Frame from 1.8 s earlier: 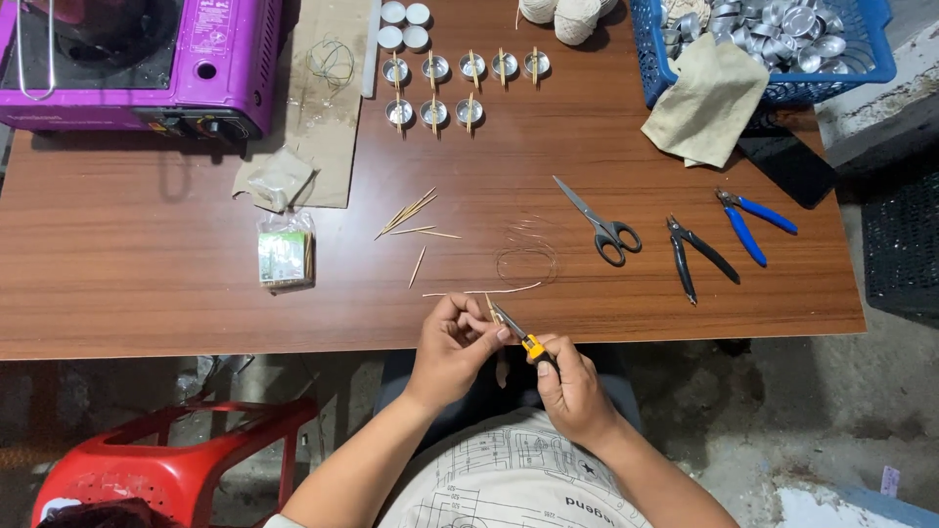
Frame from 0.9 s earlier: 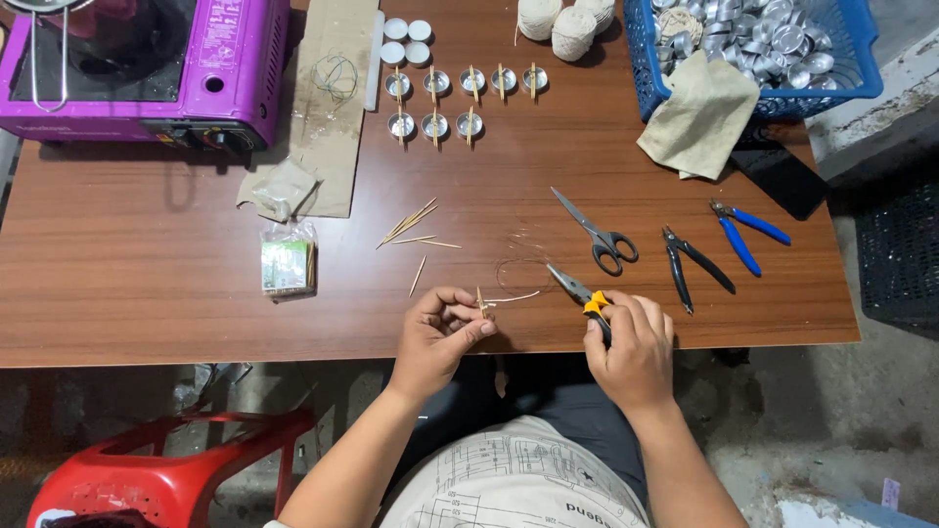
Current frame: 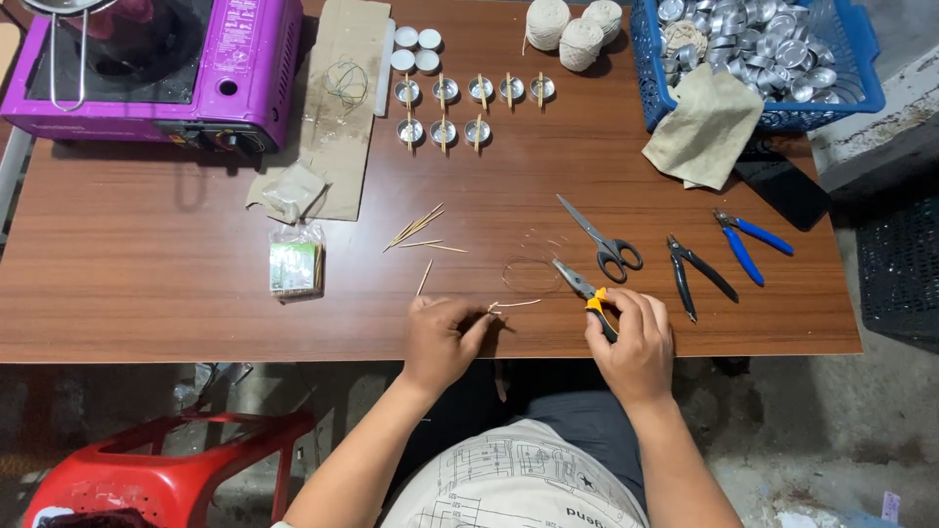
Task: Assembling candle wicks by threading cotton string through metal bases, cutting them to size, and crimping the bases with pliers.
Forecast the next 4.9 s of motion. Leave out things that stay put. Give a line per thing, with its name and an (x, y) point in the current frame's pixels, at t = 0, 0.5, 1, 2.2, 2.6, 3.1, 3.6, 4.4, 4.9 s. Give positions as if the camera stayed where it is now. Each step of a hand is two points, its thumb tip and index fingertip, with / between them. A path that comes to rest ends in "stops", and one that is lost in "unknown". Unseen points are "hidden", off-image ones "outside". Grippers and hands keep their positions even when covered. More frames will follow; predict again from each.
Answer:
yellow-handled pliers: (594, 298) (518, 321) (508, 315) (620, 285) stops
toothpick holder with short wick: (490, 309) hidden hidden (489, 294) (493, 302) (495, 304) (489, 315) (485, 335) (482, 307)
left hand: (491, 315)/(492, 309) (495, 315)/(496, 309) (491, 320)/(488, 316) (496, 311)/(492, 302) (498, 312)/(496, 305) (497, 318)/(496, 308) (489, 332)/(492, 330) (486, 350)/(484, 349) (482, 321)/(481, 317)
right hand: (591, 313)/(607, 297) (524, 341)/(520, 307) (513, 334)/(511, 304) (580, 307)/(584, 286) (499, 304)/(493, 296) (498, 306)/(494, 300) (489, 312)/(485, 317) (481, 328)/(481, 336) (590, 221)/(583, 203)

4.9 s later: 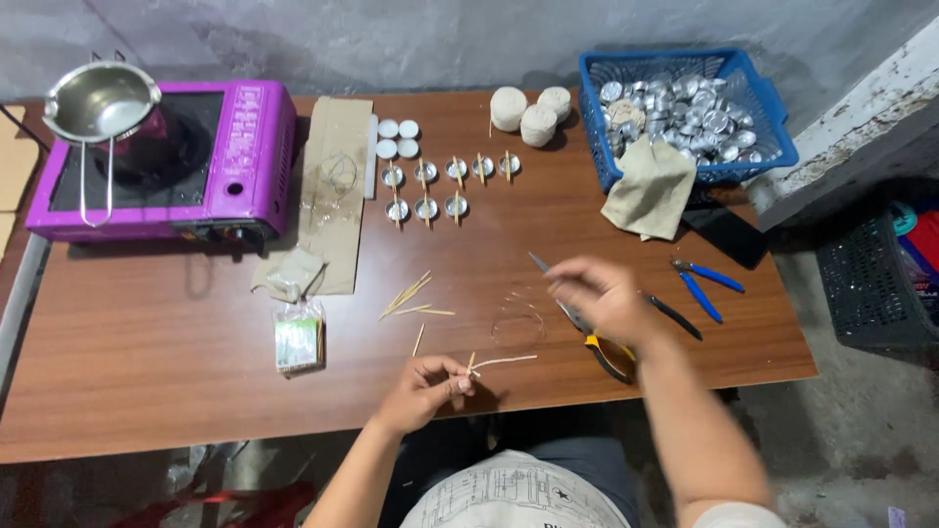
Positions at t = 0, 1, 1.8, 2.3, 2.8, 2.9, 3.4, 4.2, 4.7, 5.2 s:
toothpick holder with short wick: (471, 368) (471, 352) (469, 351) (467, 354) (467, 354) (467, 354) (466, 354) (464, 297) (494, 205) (480, 200)
small aluminium tealight cup: hidden (635, 128) (573, 163) (497, 216) (487, 207) (487, 208) (485, 206) (480, 199) stops
left hand: (472, 381)/(471, 377) (473, 373)/(473, 372) (471, 372)/(470, 371) (471, 373)/(470, 374) (471, 374)/(472, 375) (470, 374)/(470, 375) (470, 374)/(470, 375) (479, 313)/(479, 309) (424, 324)/(420, 316) (418, 321)/(414, 319)
right hand: (556, 287)/(548, 272) (623, 141)/(629, 125) (582, 175)/(572, 149) (493, 210)/(491, 205) (491, 209)/(488, 186) (479, 224)/(486, 190) (479, 216)/(482, 194) (469, 325)/(466, 325) (498, 223)/(498, 231) (486, 221)/(487, 234)

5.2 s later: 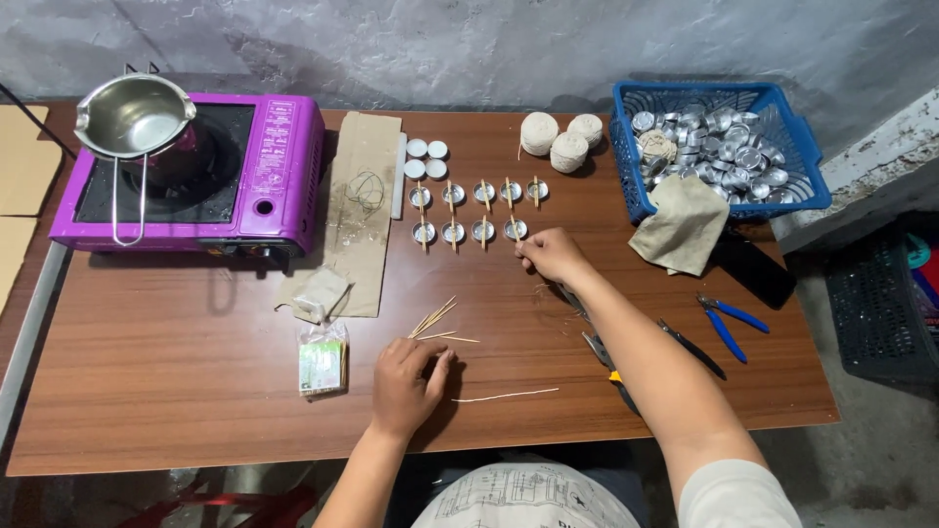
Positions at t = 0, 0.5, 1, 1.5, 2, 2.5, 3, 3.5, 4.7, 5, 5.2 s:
length of white cotton wick: (505, 396) (505, 396) (493, 391) (493, 393) (519, 367) (535, 334) (510, 355) (503, 355) (505, 355) (499, 364) (493, 356)
wooden toothpick holder: hidden hidden hidden (428, 326) (474, 360) (501, 375) stops
left hand: (448, 353)/(445, 351) (435, 343)/(426, 336) (417, 334)/(412, 336) (427, 336)/(430, 335) (474, 369)/(476, 363) (502, 384)/(501, 378) (503, 387)/(501, 379) (503, 383)/(500, 373) stops
right hand: (517, 249)/(517, 261) (526, 250)/(530, 249) (508, 405)/(507, 402) (500, 398)/(500, 394) (528, 372)/(524, 372) (541, 337)/(532, 338) (519, 362)/(514, 358) (518, 364)/(508, 362) (522, 358)/(514, 357) (513, 374)/(505, 369) (512, 376)/(503, 365)

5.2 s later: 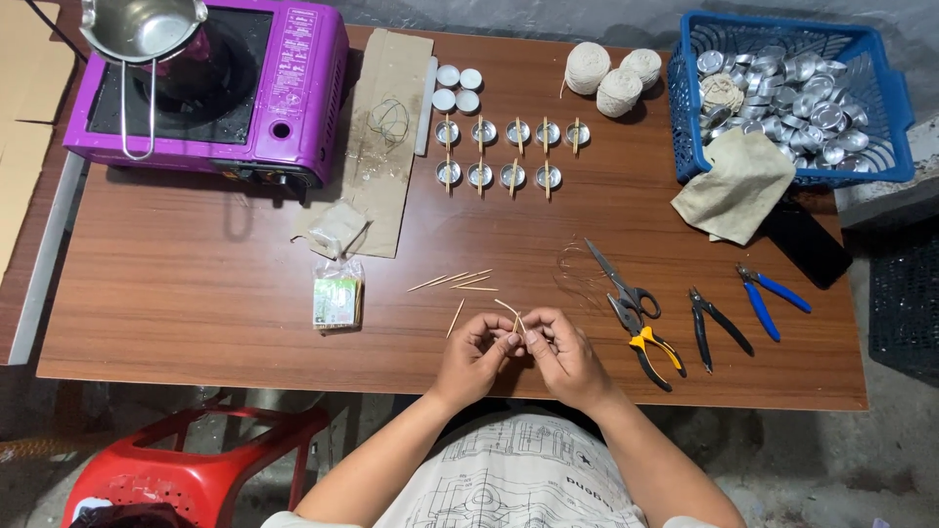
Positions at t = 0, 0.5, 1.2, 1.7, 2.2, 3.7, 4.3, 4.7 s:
length of white cotton wick: (515, 312) (527, 327) (521, 319) (537, 318) (527, 328) (515, 349) stops
wooden toothpick holder: (515, 326) (519, 331) (520, 329) (518, 334) (520, 337) (522, 350) stops
left hand: (516, 335)/(513, 325) (522, 343)/(517, 330) (522, 344)/(519, 334) (518, 344)/(514, 336) (520, 348)/(516, 342) (520, 354)/(513, 346) stops
right hand: (529, 332)/(522, 320) (529, 329)/(523, 322) (534, 333)/(525, 329) (542, 329)/(539, 322) (537, 333)/(534, 328) (524, 351)/(520, 359) stops

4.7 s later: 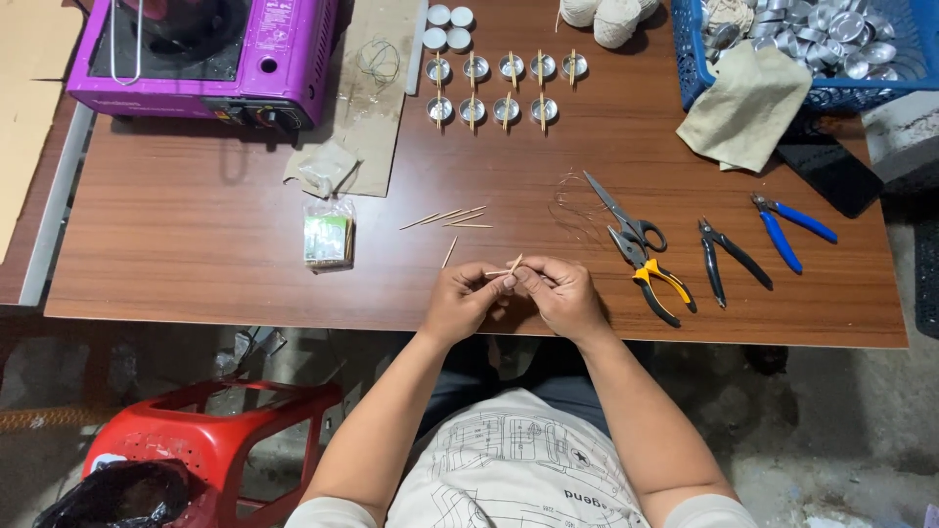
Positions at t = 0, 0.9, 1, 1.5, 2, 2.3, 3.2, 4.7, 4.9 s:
wooden toothpick holder: (514, 267) (510, 266) (510, 266) (511, 264) (510, 267) (510, 267) (506, 265) (473, 246) (478, 245)
left hand: (512, 280)/(511, 278) (505, 277)/(506, 276) (506, 277)/(507, 277) (507, 276)/(508, 277) (507, 278)/(508, 278) (508, 278)/(509, 278) (502, 273)/(503, 273) (474, 256)/(479, 256) (476, 256)/(481, 257)
right hand: (512, 271)/(508, 274) (518, 266)/(506, 266) (518, 266)/(506, 263) (517, 263)/(505, 262) (516, 266)/(505, 266) (517, 270)/(507, 271) (519, 265)/(512, 268) (522, 261)/(520, 258) (520, 261)/(517, 256)

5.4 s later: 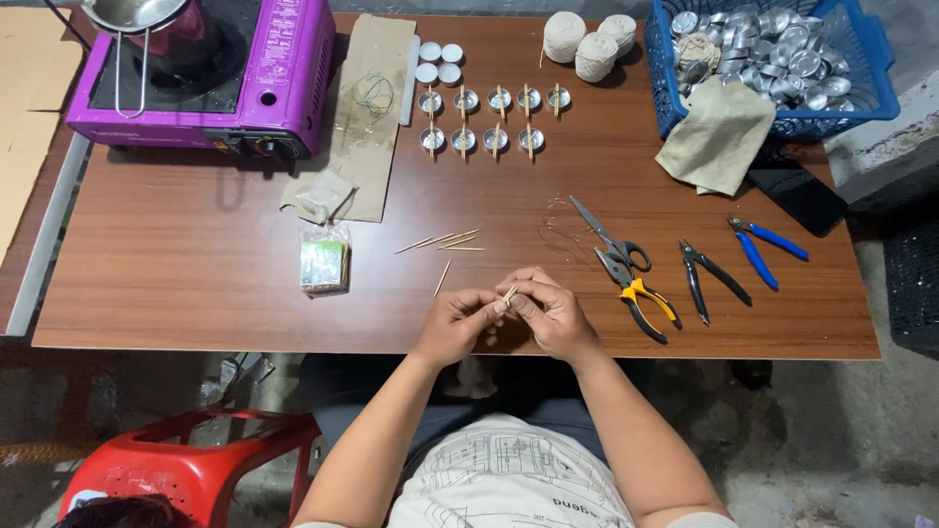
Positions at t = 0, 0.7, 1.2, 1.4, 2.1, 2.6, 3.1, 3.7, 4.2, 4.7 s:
yellow-handled pliers: (632, 290) (632, 290) (632, 290) (632, 290) (632, 290) (632, 290) (657, 280) (683, 279) hidden hidden
dark-handled scissors: (612, 243) (612, 243) (612, 243) (612, 243) (608, 238) (615, 235) (614, 237) (614, 237) (612, 235) (637, 229)
length of white cotton wick: (505, 301) (504, 301) (500, 297) (517, 283) stops
wooden toothpick holder: (508, 296) (506, 298) (501, 290) (495, 287) (498, 289) (497, 288) (498, 288) (494, 289) (493, 286) (487, 284)
left hand: (505, 305)/(508, 305) (503, 300)/(511, 308) (498, 296)/(506, 307) (493, 292)/(500, 304) (495, 294)/(500, 304) (493, 294)/(497, 304) (493, 294)/(498, 306) (491, 294)/(497, 304) (489, 293)/(493, 306) (486, 291)/(489, 306)
right hand: (511, 297)/(497, 291) (506, 294)/(503, 297) (510, 289)/(504, 283) (617, 283)/(608, 274) (641, 260)/(633, 231) (658, 242)/(654, 209) (631, 290)/(665, 264) (660, 281)/(687, 268) (636, 249)/(628, 231) (655, 250)/(648, 218)

